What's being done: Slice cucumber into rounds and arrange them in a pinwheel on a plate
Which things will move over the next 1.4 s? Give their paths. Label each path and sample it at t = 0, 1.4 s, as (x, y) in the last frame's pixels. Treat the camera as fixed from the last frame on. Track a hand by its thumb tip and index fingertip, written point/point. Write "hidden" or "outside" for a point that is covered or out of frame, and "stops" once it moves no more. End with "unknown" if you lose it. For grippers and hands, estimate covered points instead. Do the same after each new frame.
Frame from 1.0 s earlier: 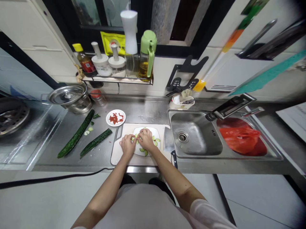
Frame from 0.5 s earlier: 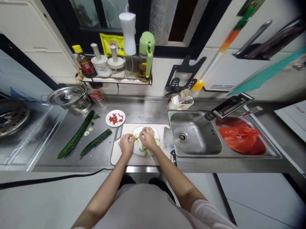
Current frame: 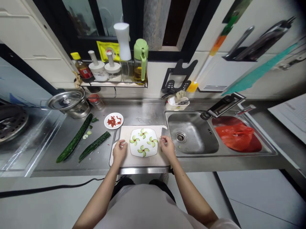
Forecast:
left hand: (126, 143)/(124, 141) (134, 149)/(131, 146)
right hand: (161, 140)/(160, 137) (156, 150)/(158, 146)

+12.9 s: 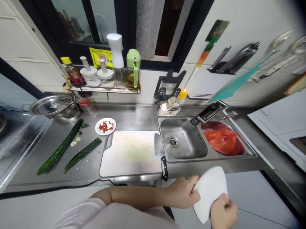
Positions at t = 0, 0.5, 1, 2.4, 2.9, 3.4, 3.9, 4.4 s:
empty white square plate: (210, 192) (161, 145) (137, 126) (138, 122) stops
left hand: (197, 193)/(201, 185) (151, 146)/(151, 141) (131, 131)/(129, 126) (132, 126)/(131, 124) (129, 127)/(129, 125) stops

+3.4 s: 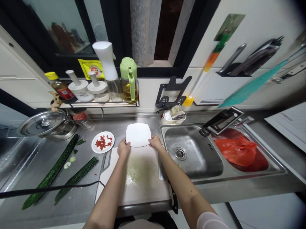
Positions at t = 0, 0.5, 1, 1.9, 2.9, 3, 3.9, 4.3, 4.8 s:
shorter cut cucumber: (77, 177) (77, 177) (77, 177) (76, 177) (86, 170) (92, 172) (114, 176) (113, 177) (115, 180)
black-handled kitchen knife: (169, 183) (169, 183) (169, 183) (166, 180) (166, 182) (166, 182) (155, 174) (142, 174) (139, 172)
left hand: (129, 142)/(128, 140) (129, 142)/(129, 141) (129, 142)/(127, 139) (90, 164)/(89, 160) (92, 170)/(93, 160) (99, 173)/(100, 161) (122, 177)/(126, 166) (125, 173)/(127, 164) (127, 177)/(127, 169)
right hand: (149, 141)/(149, 141) (150, 141)/(149, 141) (151, 140)/(151, 137) (170, 175)/(173, 174) (166, 179)/(172, 178) (165, 180)/(172, 179) (157, 175)/(156, 175) (146, 176)/(145, 174) (143, 176)/(142, 173)

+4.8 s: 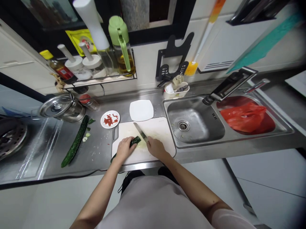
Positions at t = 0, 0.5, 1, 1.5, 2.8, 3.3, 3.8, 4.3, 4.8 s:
black-handled kitchen knife: (143, 135) (142, 136) (141, 137) (140, 137) (142, 140) (143, 140) (142, 139) (143, 140) (146, 144)
right hand: (148, 141)/(147, 140) (148, 143)/(147, 142) (147, 144)/(146, 143) (147, 144)/(145, 143) (150, 147)/(147, 146) (149, 147)/(148, 146) (148, 146)/(146, 145) (150, 148)/(147, 147) (154, 153)/(152, 151)

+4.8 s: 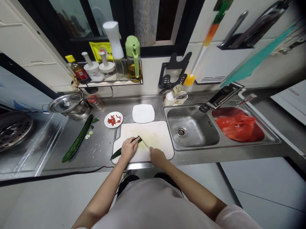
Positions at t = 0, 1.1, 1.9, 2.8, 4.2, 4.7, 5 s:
black-handled kitchen knife: (146, 145) (141, 138) (145, 136) (150, 142) (158, 139) (156, 138) (154, 137)
round cucumber slice: hidden hidden hidden (139, 136) (124, 126) stops
left hand: (137, 142)/(139, 137) (129, 131)/(127, 127) (126, 130)/(124, 126) (139, 137)/(138, 133) (123, 127)/(123, 125) (124, 128)/(124, 127) (128, 134)/(127, 130)
right hand: (154, 153)/(151, 152) (146, 145)/(144, 144) (152, 142)/(149, 141) (153, 143)/(150, 136) (162, 143)/(161, 137) (160, 142)/(159, 137) (158, 139)/(157, 137)

